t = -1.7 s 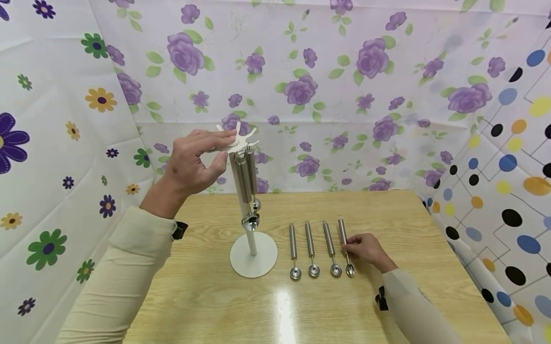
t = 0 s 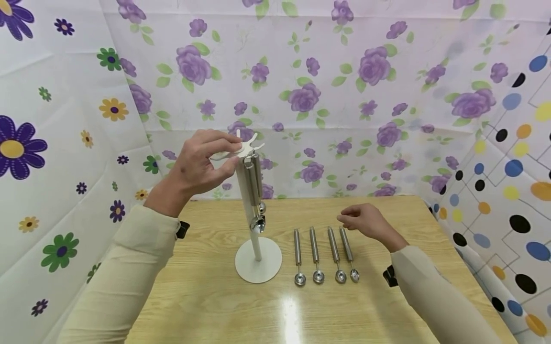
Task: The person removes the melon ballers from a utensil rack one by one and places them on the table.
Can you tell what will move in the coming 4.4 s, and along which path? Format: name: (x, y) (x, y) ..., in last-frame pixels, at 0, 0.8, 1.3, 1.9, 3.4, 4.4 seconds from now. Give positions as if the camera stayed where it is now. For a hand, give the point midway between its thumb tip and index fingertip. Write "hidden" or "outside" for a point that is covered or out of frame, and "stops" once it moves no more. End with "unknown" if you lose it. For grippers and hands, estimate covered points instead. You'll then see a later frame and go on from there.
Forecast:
steel melon baller with round bowl: (259, 182) (259, 182) (259, 182) (259, 182) (266, 174) (311, 197)
right hand: (334, 214) (300, 190) (289, 183) (272, 175) (263, 171) (305, 195)

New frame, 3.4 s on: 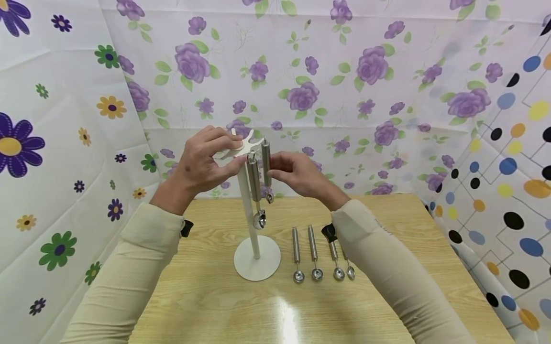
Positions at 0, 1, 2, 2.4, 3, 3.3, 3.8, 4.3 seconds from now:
steel melon baller with round bowl: (267, 172) (310, 195) (339, 207) (346, 211) (358, 217) (361, 219) (362, 221) (365, 229)
right hand: (262, 169) (304, 193) (333, 205) (340, 209) (350, 213) (353, 214) (355, 214) (358, 218)

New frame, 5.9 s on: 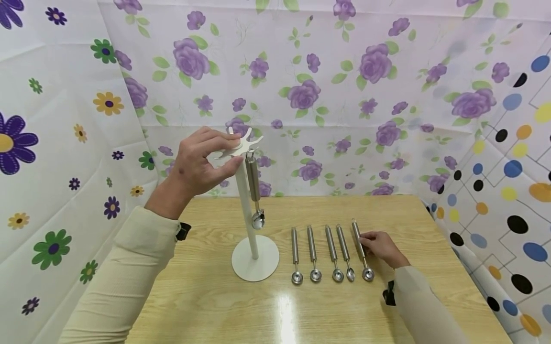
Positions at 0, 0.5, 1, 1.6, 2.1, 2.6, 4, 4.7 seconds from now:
right hand: (354, 237) (352, 238) (351, 238) (353, 239) (352, 240) (355, 230) (303, 188) (265, 189)

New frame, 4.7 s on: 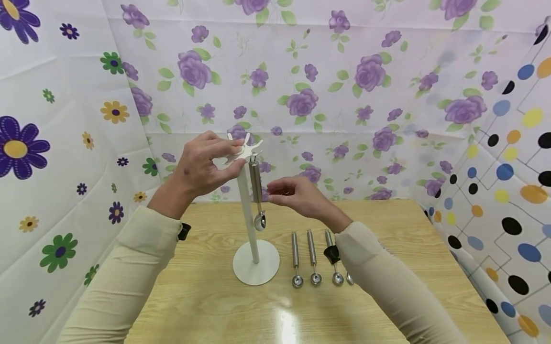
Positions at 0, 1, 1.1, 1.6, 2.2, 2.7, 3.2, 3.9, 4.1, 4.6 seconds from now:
large steel scoop: (257, 194) (261, 191) (262, 190) (272, 187) (293, 197) (314, 203) (331, 206) (353, 210) (360, 218) (379, 226)
right hand: (265, 192) (255, 194) (256, 193) (266, 190) (287, 198) (307, 203) (324, 207) (346, 213) (353, 217) (370, 224)

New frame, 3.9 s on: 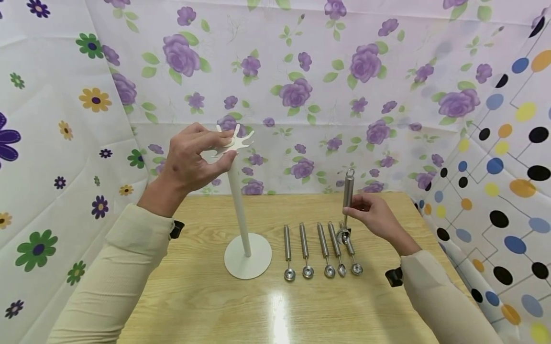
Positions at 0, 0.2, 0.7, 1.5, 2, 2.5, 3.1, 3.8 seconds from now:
large steel scoop: (347, 205) (354, 213) (371, 221) (377, 233) (374, 237) (369, 243) (365, 247) (363, 250)
right hand: (339, 208) (346, 211) (363, 219) (369, 228) (364, 230) (360, 234) (358, 239) (356, 243)

